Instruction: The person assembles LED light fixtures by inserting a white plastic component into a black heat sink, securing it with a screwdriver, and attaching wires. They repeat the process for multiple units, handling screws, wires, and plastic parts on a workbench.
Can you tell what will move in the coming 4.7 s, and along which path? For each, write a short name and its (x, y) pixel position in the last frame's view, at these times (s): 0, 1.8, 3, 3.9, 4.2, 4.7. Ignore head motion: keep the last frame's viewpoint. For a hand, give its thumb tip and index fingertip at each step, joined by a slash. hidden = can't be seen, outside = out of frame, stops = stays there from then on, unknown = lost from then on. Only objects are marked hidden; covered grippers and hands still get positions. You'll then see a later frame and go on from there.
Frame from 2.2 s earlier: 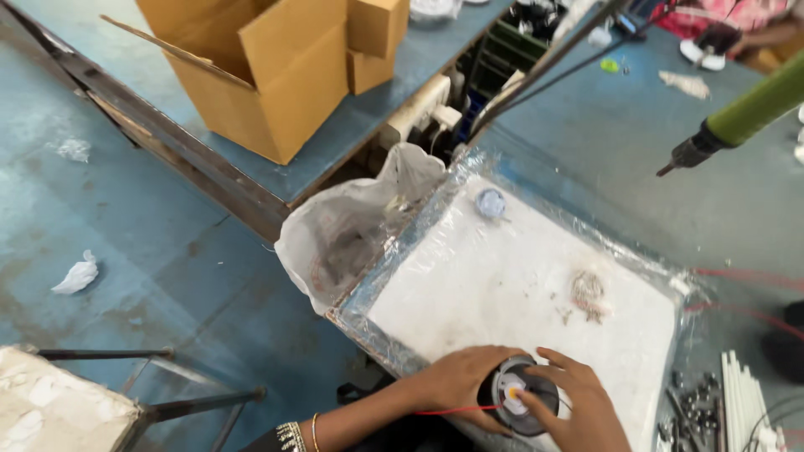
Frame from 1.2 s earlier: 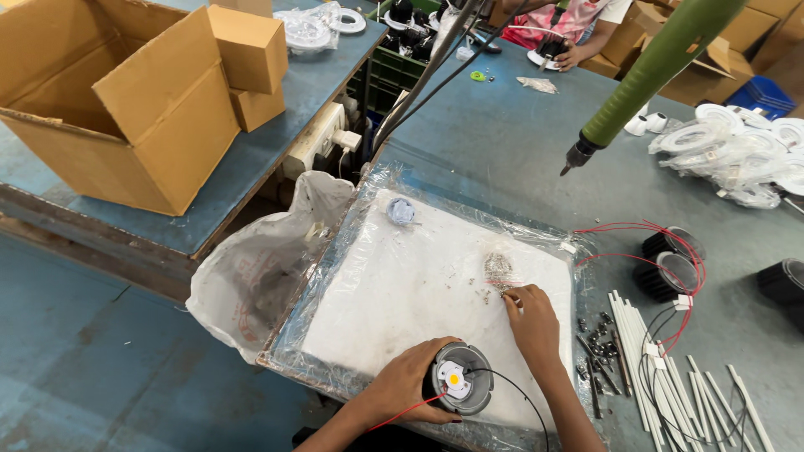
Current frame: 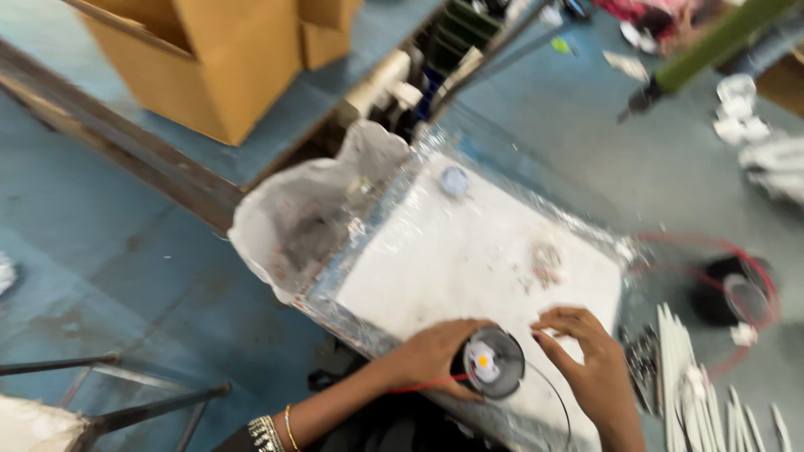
green electric screwdriver: (710, 50) (675, 95) (629, 354) (623, 357) (657, 377) (658, 382)
right hand: (540, 341)/(539, 330) outside/(734, 76) (662, 412)/(574, 334) (617, 395)/(556, 331) (712, 439)/(601, 360) (690, 427)/(596, 354)

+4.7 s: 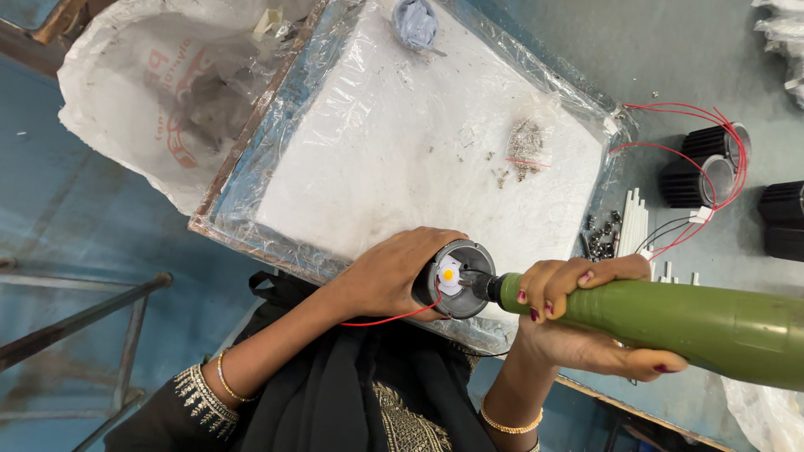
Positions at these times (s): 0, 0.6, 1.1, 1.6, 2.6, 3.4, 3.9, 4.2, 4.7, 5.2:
black heat sink with LED module and red and black wires: (457, 279) (459, 278) (459, 289) (464, 303) (461, 245) (469, 243) (467, 241) (465, 240) (485, 267) (482, 276)
green electric screwdriver: (660, 320) (626, 316) (701, 285) outside outside stops
left hand: (446, 311)/(463, 238) (442, 312)/(463, 235) (445, 319)/(469, 249) (450, 338)/(475, 262) (449, 239)/(460, 191) (452, 232)/(465, 186) (452, 230)/(464, 186) (452, 228)/(462, 185) (480, 279)/(497, 221) (476, 302)/(497, 224)
right hand: (699, 385)/(592, 285) (667, 404)/(583, 299) (718, 346)/(622, 258) outside (530, 264)/(536, 237) (506, 302)/(493, 336) (501, 291)/(488, 327) (499, 286)/(486, 319) (489, 272)/(472, 296) (487, 284)/(476, 287)

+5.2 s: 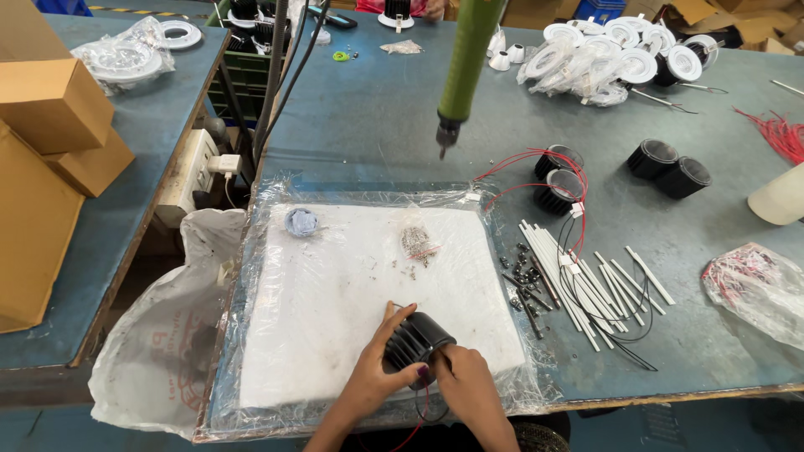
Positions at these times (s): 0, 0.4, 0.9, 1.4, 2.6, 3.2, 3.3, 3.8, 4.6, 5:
black heat sink with LED module and red and black wires: (417, 348) (414, 348) (413, 345) (437, 413) (426, 387) (407, 387) (408, 388) (407, 387) (406, 382) (407, 381)
left hand: (420, 370)/(409, 306) (412, 375)/(411, 310) (387, 353)/(397, 303) (332, 292)/(336, 274) (328, 374)/(344, 364) (378, 359)/(402, 364) (379, 358)/(400, 361) (380, 355)/(403, 357) (376, 346)/(403, 357) (378, 344)/(405, 359)
right hand: (439, 354)/(436, 362) (430, 356)/(428, 359) (440, 360)/(453, 320) (471, 396)/(440, 369) (451, 373)/(429, 345) (403, 377)/(405, 347) (405, 369)/(405, 348) (404, 375)/(409, 352) (436, 430)/(426, 419) (607, 376)/(594, 367)

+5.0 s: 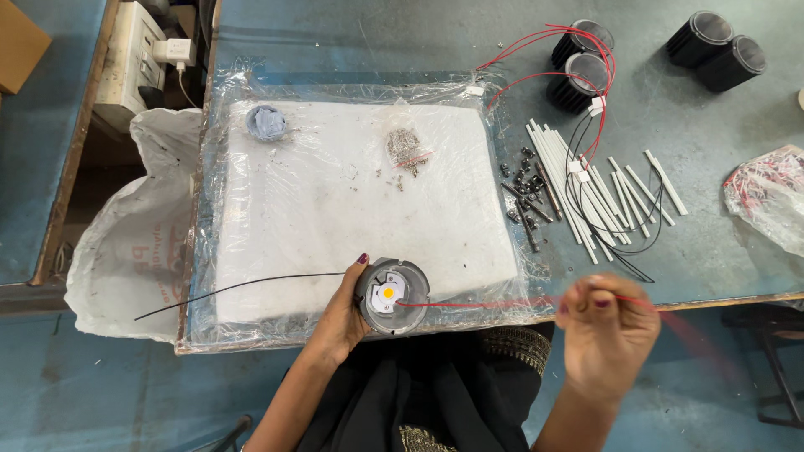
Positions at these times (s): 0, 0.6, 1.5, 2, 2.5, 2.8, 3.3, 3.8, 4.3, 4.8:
black heat sink with LED module and red and black wires: (392, 296) (392, 297) (410, 305) (403, 293) (398, 294) (396, 290) (385, 273) (386, 279) (396, 298) (396, 301)
left hand: (359, 261)/(391, 274) (360, 261)/(392, 276) (401, 285)/(403, 302) (377, 251)/(370, 270) (371, 251)/(366, 261) (365, 242)/(362, 252) (360, 224)/(349, 243) (396, 273)/(383, 248) (412, 309)/(391, 266) (413, 316)/(395, 269)
right hand: (608, 299)/(594, 289) (422, 323)/(420, 356) (420, 310)/(418, 333) (416, 292)/(411, 315) (411, 295)/(408, 318) (402, 291)/(401, 313) (371, 278)/(370, 284) (383, 297)/(387, 312) (394, 248)/(385, 253) (386, 254)/(381, 253)

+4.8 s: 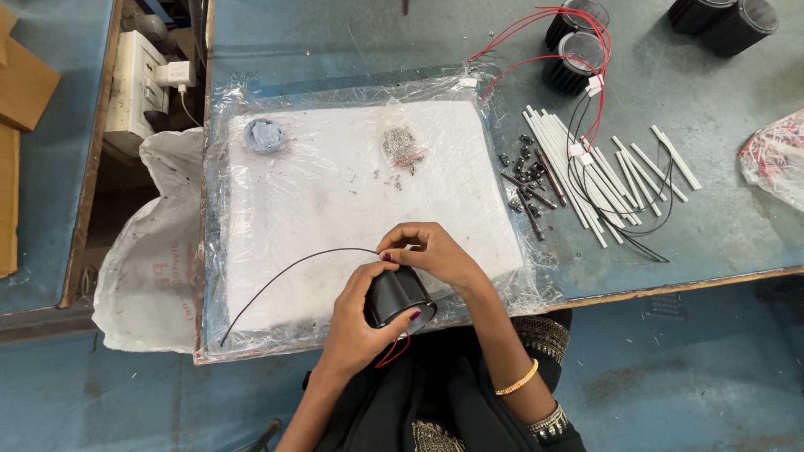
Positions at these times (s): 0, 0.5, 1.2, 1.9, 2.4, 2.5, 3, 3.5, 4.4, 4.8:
black heat sink with LED module and red and black wires: (398, 300) (384, 295) (373, 292) (368, 304) (370, 290) (372, 285) (374, 279) (371, 287) stops
left hand: (415, 314)/(394, 268) (386, 297)/(381, 262) (361, 281)/(369, 256) (350, 304)/(365, 267) (360, 283)/(361, 253) (364, 275)/(360, 245) (384, 293)/(358, 243) (356, 296)/(358, 249) (366, 300)/(368, 243) (368, 296)/(364, 247)
right hand: (386, 254)/(383, 253) (420, 199)/(416, 203) (379, 219)/(379, 225) (440, 178)/(437, 188) (391, 216)/(376, 234) (404, 207)/(390, 225) (392, 215)/(380, 232) (400, 209)/(387, 230) (398, 222)/(391, 242) (399, 222)/(391, 244)

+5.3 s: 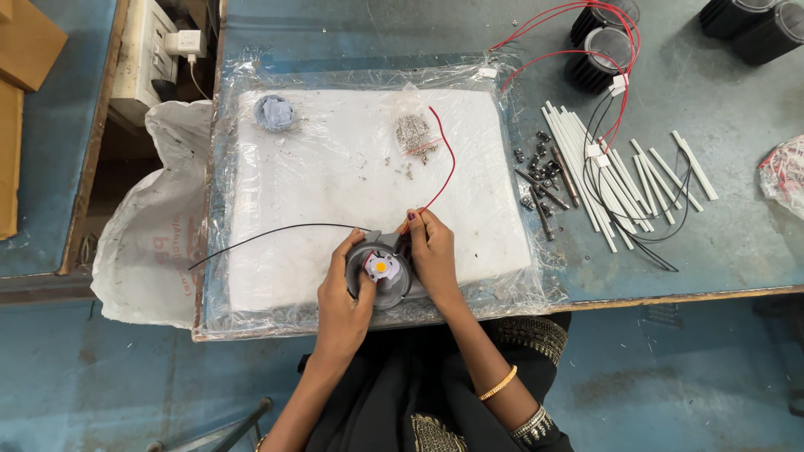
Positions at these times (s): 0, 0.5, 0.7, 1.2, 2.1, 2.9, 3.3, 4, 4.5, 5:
black heat sink with LED module and red and black wires: (379, 271) (380, 270) (380, 271) (375, 270) (374, 272) (378, 275) (375, 272) (377, 278) (389, 288) (397, 272)
left hand: (365, 272)/(359, 233) (357, 270)/(361, 232) (360, 270)/(360, 233) (356, 266)/(361, 235) (361, 278)/(366, 236) (371, 293)/(382, 235) (364, 280)/(366, 235) (364, 267)/(360, 247) (379, 283)/(369, 259) (396, 272)/(385, 232)
right hand: (411, 212)/(402, 234) (412, 212)/(402, 235) (411, 211)/(402, 235) (410, 211)/(403, 234) (408, 213)/(401, 234) (410, 213)/(401, 236) (410, 212)/(402, 236) (400, 216)/(393, 240) (396, 226)/(397, 244) (406, 193)/(404, 212)

